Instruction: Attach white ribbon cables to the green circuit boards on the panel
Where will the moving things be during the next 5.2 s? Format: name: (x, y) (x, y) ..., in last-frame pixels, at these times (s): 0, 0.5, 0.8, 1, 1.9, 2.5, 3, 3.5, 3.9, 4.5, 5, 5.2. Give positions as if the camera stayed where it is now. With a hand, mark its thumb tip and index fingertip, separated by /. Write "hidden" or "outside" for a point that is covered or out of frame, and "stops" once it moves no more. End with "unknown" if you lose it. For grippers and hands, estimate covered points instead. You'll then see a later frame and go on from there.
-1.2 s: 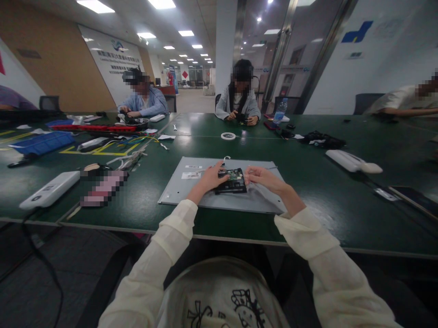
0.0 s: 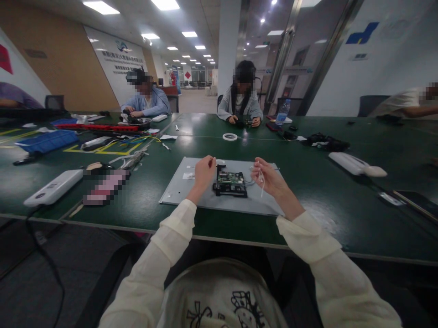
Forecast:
white ribbon cable: (262, 181) (255, 182) (252, 184) (251, 184) (243, 174) (243, 177) (242, 172) (241, 173) (239, 168) (239, 169) (241, 172) (237, 171)
white ribbon cable: hidden (204, 170) (202, 170) (196, 168) (187, 167) stops
white ribbon cable: (220, 162) (199, 169) (198, 170) (199, 168) (193, 171) stops
left hand: (214, 159)/(214, 165) (193, 160)/(193, 163) (191, 167)/(188, 168) (190, 167)/(185, 167) (235, 171)/(235, 165) (240, 181)/(244, 179) (238, 177)/(242, 176) (240, 178)/(244, 182) (238, 175)/(242, 175) (238, 177)/(244, 177) (236, 174)/(240, 174) (229, 172)/(230, 162)
right hand: (256, 164)/(254, 161) (252, 169)/(251, 164) (250, 171)/(249, 165) (249, 171)/(248, 166) (249, 168)/(250, 163) (245, 169)/(244, 164) (247, 167)/(249, 161) (241, 170)/(236, 165) (242, 170)/(244, 159) (244, 168)/(241, 166) (245, 169)/(247, 166) (246, 169)/(249, 164)

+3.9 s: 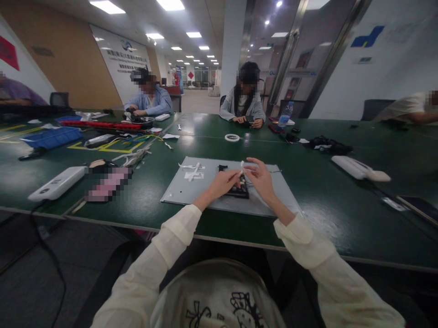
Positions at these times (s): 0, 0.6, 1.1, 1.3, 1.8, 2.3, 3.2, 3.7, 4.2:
white ribbon cable: (242, 169) (242, 170) (243, 173) (239, 171) (236, 167) (238, 170) (177, 143) (141, 147) (143, 150)
left hand: (240, 176)/(244, 176) (241, 177)/(246, 178) (238, 175)/(242, 175) (231, 172)/(232, 162) (236, 168)/(237, 174) (241, 176)/(242, 177) (179, 151)/(179, 151) (146, 152)/(136, 152) unknown
right hand: (245, 171)/(247, 160) (246, 169)/(243, 167) (248, 170)/(250, 167) (248, 170)/(251, 165) (242, 174)/(242, 172) (241, 174)/(240, 172) (246, 170)/(243, 166) stops

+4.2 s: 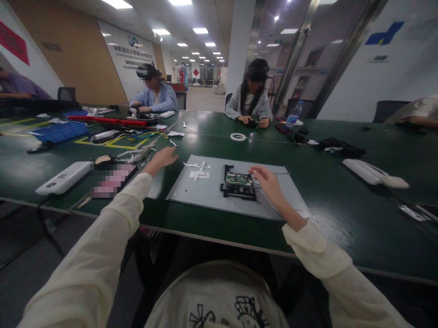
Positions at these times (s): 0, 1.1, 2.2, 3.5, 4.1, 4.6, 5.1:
white ribbon cable: (195, 166) (235, 161) (242, 173) (241, 173) (239, 173) (235, 176) (231, 181)
right hand: (254, 171)/(250, 169) (259, 167)/(249, 166) (251, 175)/(246, 173) (250, 175)/(243, 172) (249, 178)/(242, 174) (247, 179)/(240, 180) (241, 189)/(237, 189)

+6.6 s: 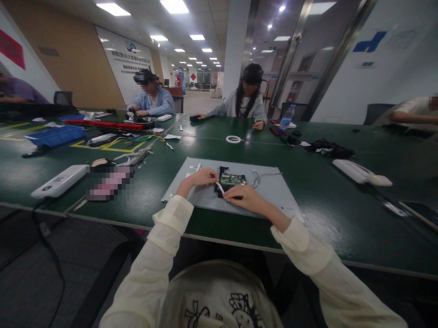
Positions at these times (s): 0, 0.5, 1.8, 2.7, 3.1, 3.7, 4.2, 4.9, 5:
left hand: (217, 181)/(217, 184) (218, 180)/(216, 182) (218, 181)/(216, 183) (217, 179)/(217, 180) (217, 179)/(217, 180) (216, 181)/(216, 181) (214, 180)/(216, 180) (195, 166)/(193, 168) (199, 168)/(195, 169)

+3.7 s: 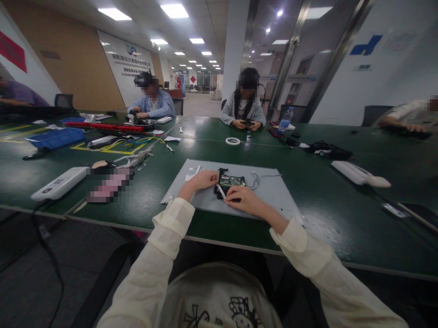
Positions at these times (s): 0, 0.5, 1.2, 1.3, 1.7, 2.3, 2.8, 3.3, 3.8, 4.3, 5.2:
white ribbon cable: (221, 191) (222, 192) (221, 191) (221, 190) (221, 190) (221, 190) (221, 190) (221, 190) (222, 191) (224, 191) (227, 175)
white ribbon cable: (198, 170) (198, 170) (198, 170) (197, 172) (203, 170) (206, 167) (220, 165) (231, 172) (240, 164) (243, 166) (240, 168)
left hand: (216, 182)/(216, 183) (213, 182)/(216, 182) (195, 168)/(193, 169) (198, 170)/(195, 171) (198, 173)/(200, 173) (208, 162)/(206, 160) (224, 169)/(223, 168) (226, 170)/(228, 166) (224, 181)/(221, 183) (226, 184)/(224, 186) (225, 175)/(226, 174)
right hand: (227, 204)/(224, 204) (229, 203)/(226, 206) (230, 201)/(228, 204) (230, 200)/(228, 202) (232, 196)/(228, 199) (238, 181)/(234, 183) (244, 172)/(233, 174) (238, 179)/(236, 182) (243, 173)/(238, 175) (244, 176)/(243, 165) (241, 176)/(236, 178)

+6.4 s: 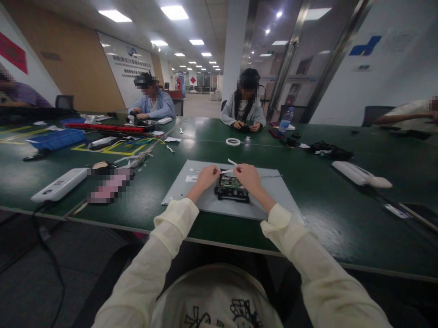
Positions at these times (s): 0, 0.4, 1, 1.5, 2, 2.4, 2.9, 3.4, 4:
white ribbon cable: (233, 163) (231, 166) (234, 166) (238, 163) (233, 158) (224, 172) (217, 168) (221, 175) (220, 187)
left hand: (219, 172)/(218, 175) (218, 172)/(216, 174) (218, 173)/(215, 174) (216, 174)/(214, 171) (213, 167)/(212, 169) (224, 168)/(222, 177) (221, 167)/(218, 174) (221, 174)/(218, 180) (221, 183)/(217, 185)
right hand: (235, 169)/(235, 174) (233, 173)/(234, 175) (234, 175)/(234, 176) (236, 175)/(236, 173) (238, 170)/(231, 168) (232, 177)/(224, 174) (230, 180)/(221, 177) (230, 184)/(224, 183) (225, 197)/(222, 200)

